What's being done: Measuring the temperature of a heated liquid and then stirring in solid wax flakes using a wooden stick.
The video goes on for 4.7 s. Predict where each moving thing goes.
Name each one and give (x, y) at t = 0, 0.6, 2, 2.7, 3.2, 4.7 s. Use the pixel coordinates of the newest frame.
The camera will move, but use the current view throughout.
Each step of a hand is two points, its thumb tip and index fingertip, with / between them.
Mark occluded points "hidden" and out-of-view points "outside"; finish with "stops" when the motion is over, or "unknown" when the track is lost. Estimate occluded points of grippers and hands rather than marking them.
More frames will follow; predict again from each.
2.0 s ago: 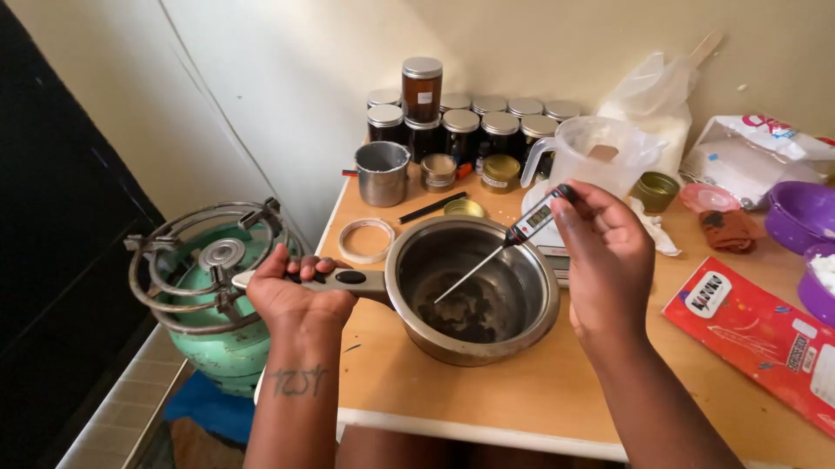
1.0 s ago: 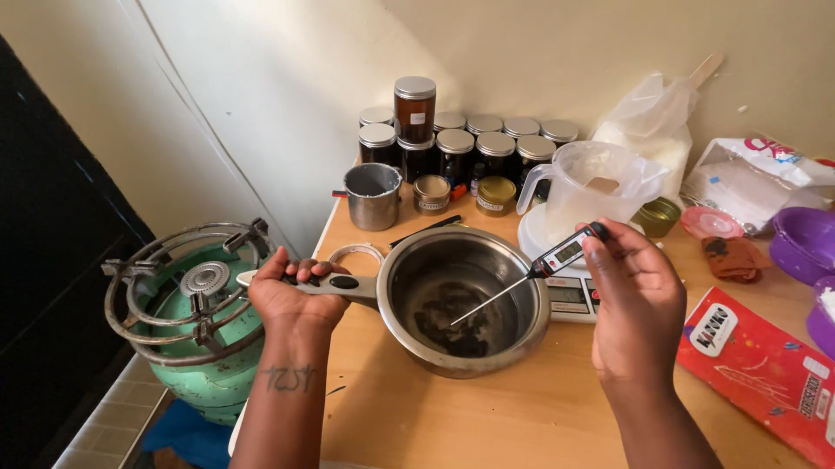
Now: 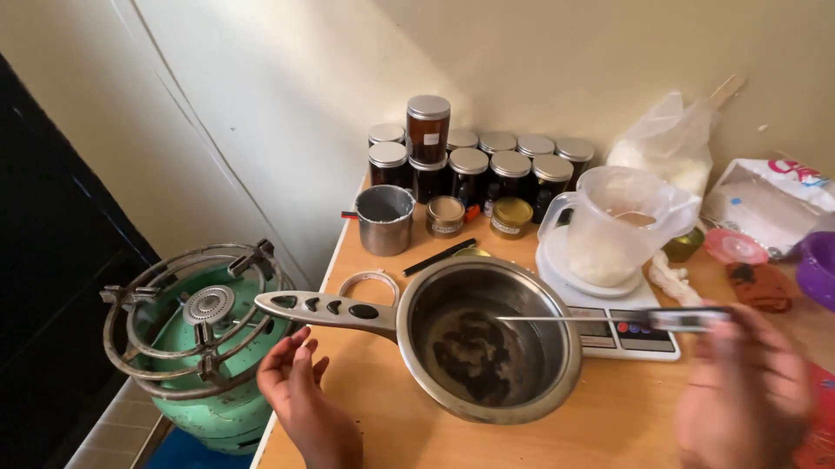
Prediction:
digital probe thermometer: (639, 319) (760, 279) hidden hidden hidden hidden
clear plastic measuring jug: (618, 228) (618, 228) (625, 176) (486, 290) (487, 297) (490, 309)
flat wooden stirring stick: (630, 221) (630, 221) (678, 201) (490, 326) (469, 308) (507, 264)
left hand: (298, 355)/(286, 347) (284, 375)/(271, 352) (395, 334)/(383, 301) (416, 247)/(427, 265) (447, 228)/(439, 234) (447, 253)/(441, 240)
right hand: (725, 328)/(742, 310) (679, 273)/(677, 272) (725, 182)/(720, 184) (556, 304)/(555, 284) (560, 312)/(588, 348) (511, 259)/(501, 256)

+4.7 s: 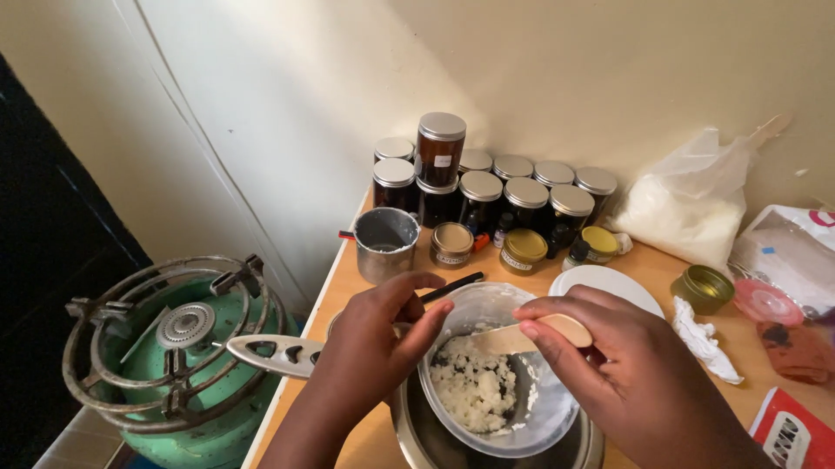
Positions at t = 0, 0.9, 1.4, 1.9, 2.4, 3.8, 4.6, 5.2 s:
clear plastic measuring jug: (496, 370) (489, 383) (487, 383) (488, 382) (490, 389) (494, 396) (493, 392) (499, 387)
flat wooden stirring stick: (524, 337) (526, 338) (518, 369) (529, 354) (502, 398) (510, 379) (498, 384) (583, 345)
left hand: (451, 309)/(445, 289) (450, 302)/(451, 311) (448, 304)/(449, 317) (448, 306)/(453, 302) (455, 312)/(460, 312) (458, 317)/(461, 312) (457, 316)/(461, 313) (453, 309)/(434, 344)
right hand: (530, 331)/(516, 321) (526, 338)/(505, 323) (536, 335)/(504, 357) (540, 343)/(515, 344) (515, 373)/(487, 383) (527, 375)/(495, 370) (517, 412)/(508, 418) (598, 318)/(586, 324)

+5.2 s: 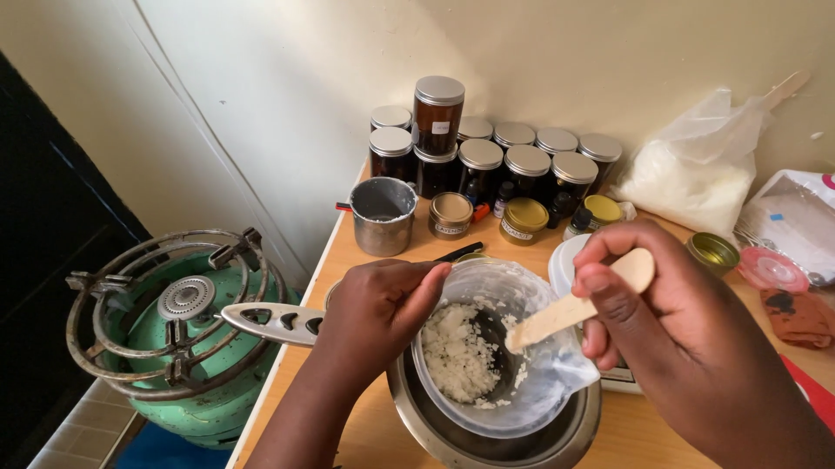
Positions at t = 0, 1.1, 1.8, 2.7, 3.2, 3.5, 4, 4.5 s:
flat wooden stirring stick: (578, 304) (550, 299) (556, 292) (567, 330) (581, 383) (580, 348) (591, 397) (565, 342)
left hand: (446, 271)/(428, 307) (444, 268)/(404, 312) (447, 271)/(446, 294) (452, 274)/(449, 299) (449, 274)/(451, 285) (449, 275)/(451, 290) stops
right hand: (594, 275)/(582, 283) (562, 275)/(554, 282) (578, 269)/(556, 265) (592, 328)/(560, 328) (617, 395)/(577, 396) (626, 353)/(605, 367) (623, 420)/(617, 423) (566, 359)/(534, 358)

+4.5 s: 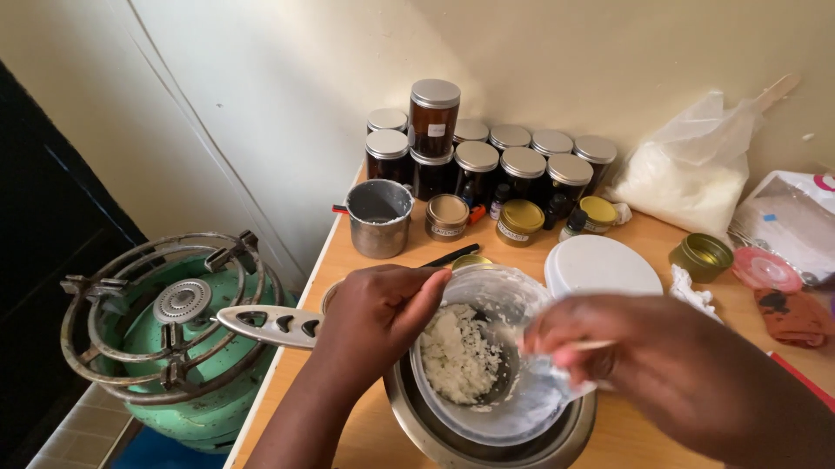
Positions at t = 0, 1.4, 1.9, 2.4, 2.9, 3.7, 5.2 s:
flat wooden stirring stick: (558, 343) (503, 322) (500, 329) (515, 338) (511, 354) (501, 356) (489, 362)
right hand: (559, 360)/(528, 360) (536, 343)/(489, 317) (498, 357)/(502, 346) (519, 343)/(512, 343) (520, 367)/(512, 363) (489, 336)/(492, 348) (482, 356)/(469, 365)

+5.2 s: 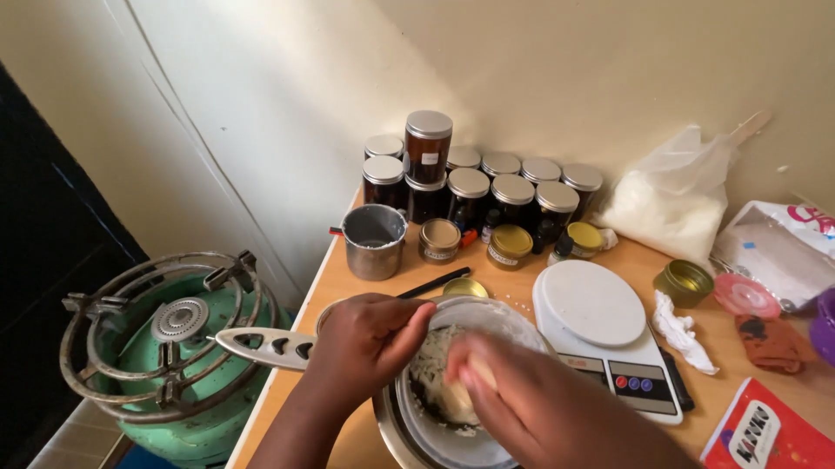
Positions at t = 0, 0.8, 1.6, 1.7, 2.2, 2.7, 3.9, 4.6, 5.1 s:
flat wooden stirring stick: (470, 384) (494, 334) (468, 334) (469, 350) (488, 355) (464, 360) (503, 379) (506, 358) (501, 352)
left hand: (431, 312)/(435, 316) (431, 309)/(438, 309) (433, 312)/(439, 319) (433, 311)/(428, 333) (435, 313)/(439, 319) (433, 313)/(431, 331) (431, 313)/(435, 318) stops
right hand: (462, 379)/(452, 387) (503, 348)/(473, 341) (483, 320)/(465, 322) (474, 333)/(458, 343) (513, 383)/(480, 381) (463, 352)/(442, 353) (508, 365)/(496, 391) (503, 336)/(480, 334) (503, 333)/(481, 311)

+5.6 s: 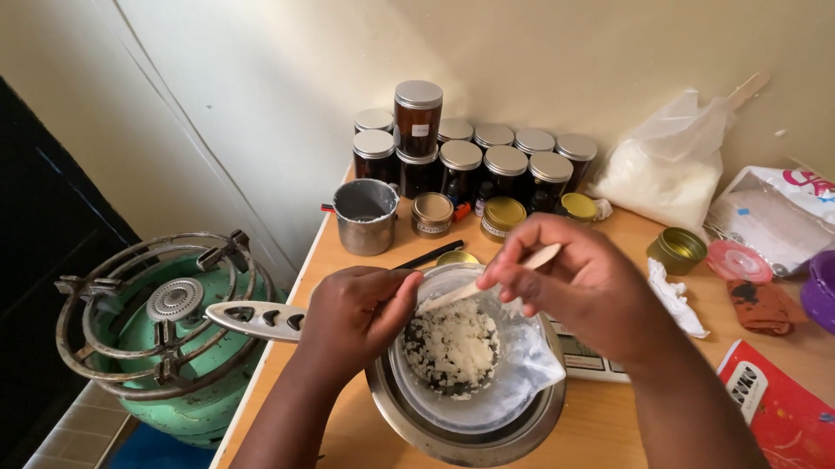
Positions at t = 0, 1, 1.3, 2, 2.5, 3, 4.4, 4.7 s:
clear plastic measuring jug: (467, 349) (465, 346) (464, 350) (460, 350) (463, 341) (461, 332) stops
flat wooden stirring stick: (485, 281) (497, 312) (475, 316) (477, 320) (484, 310) (478, 285) (489, 286) (460, 297)
left hand: (419, 282)/(415, 301) (421, 283)/(420, 298) (420, 281)/(407, 310) (421, 283)/(417, 301) (420, 276)/(394, 312) (413, 268)/(412, 283) (412, 270)/(415, 276) (418, 272)/(400, 304)
right hand: (503, 277)/(505, 275) (490, 290)/(473, 283) (458, 309)/(442, 304) (449, 290)/(457, 313) (483, 285)/(478, 289) (468, 289)/(476, 287) (488, 281)/(481, 270) (448, 303)/(458, 305)

